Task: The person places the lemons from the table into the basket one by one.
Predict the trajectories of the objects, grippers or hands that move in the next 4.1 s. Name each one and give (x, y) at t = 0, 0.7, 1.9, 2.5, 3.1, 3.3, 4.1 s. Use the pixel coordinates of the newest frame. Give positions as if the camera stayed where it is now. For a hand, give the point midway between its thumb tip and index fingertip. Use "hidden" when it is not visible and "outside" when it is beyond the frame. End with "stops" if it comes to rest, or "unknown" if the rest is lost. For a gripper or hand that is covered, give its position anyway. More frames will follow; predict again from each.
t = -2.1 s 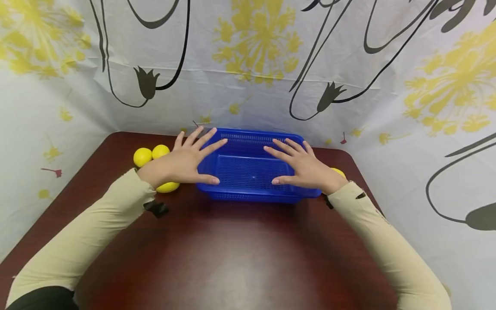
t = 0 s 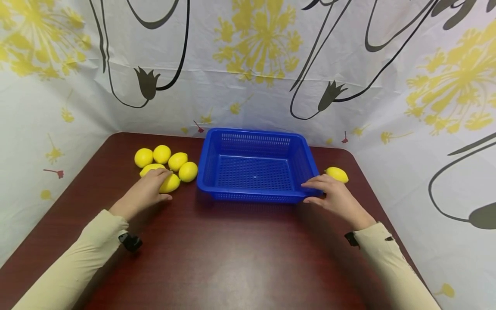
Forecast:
yellow lemon: (171, 183) (171, 184) (170, 185) (169, 167) (181, 146) (188, 139) (226, 124)
left hand: (176, 184) (176, 186) (175, 187) (175, 169) (188, 150) (194, 144) (233, 130)

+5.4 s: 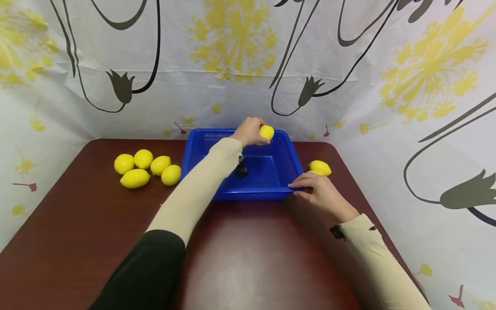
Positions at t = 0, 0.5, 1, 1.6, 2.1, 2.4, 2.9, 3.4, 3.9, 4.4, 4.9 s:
yellow lemon: (266, 133) (270, 146) (269, 152) (270, 155) (269, 157) stops
left hand: (274, 136) (276, 150) (274, 155) (276, 158) (274, 155) (268, 143) (251, 119) (226, 117) (200, 110) (179, 116) (178, 134)

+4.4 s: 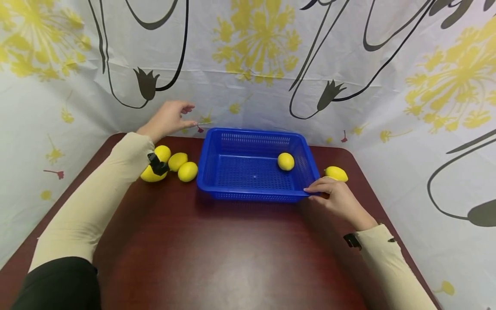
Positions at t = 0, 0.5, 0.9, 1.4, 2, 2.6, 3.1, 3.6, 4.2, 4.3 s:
yellow lemon: (188, 171) (188, 171) (188, 171) (188, 171) (189, 171) (189, 172) (190, 172) (190, 168) (186, 148) (186, 146)
left hand: (200, 115) (198, 133) (196, 150) (199, 163) (199, 169) (197, 173) (197, 174) (197, 168) (193, 150) (193, 148)

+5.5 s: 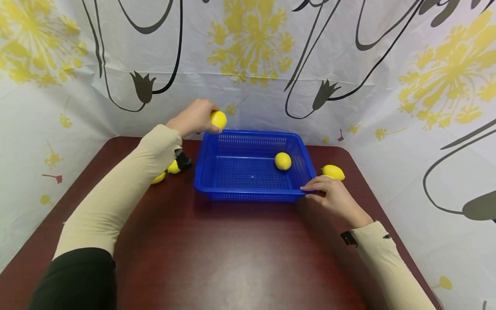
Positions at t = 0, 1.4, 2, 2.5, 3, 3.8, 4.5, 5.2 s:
yellow lemon: (219, 121) (270, 132) (271, 149) (270, 154) (269, 157) stops
left hand: (226, 124) (278, 134) (278, 151) (277, 156) (276, 159) (276, 161) (276, 152) (271, 131)

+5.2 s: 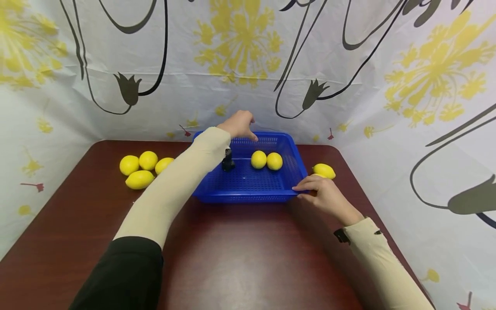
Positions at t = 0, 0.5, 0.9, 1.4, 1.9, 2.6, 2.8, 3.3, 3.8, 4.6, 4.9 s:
left hand: (261, 132) (254, 131) (244, 129) (226, 128) (211, 132) (192, 147) (188, 151) (182, 157) (179, 162) (176, 165) (177, 166)

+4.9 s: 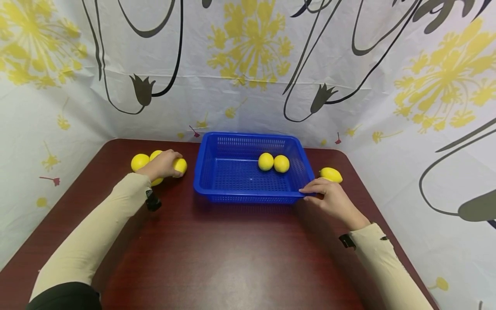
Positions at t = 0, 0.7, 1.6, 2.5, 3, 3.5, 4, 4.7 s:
yellow lemon: (179, 166) (181, 168) (181, 168) (179, 152) (181, 143) (182, 135) (195, 131) (219, 122)
left hand: (186, 166) (187, 169) (186, 169) (186, 152) (188, 145) (190, 138) (202, 132) (226, 125)

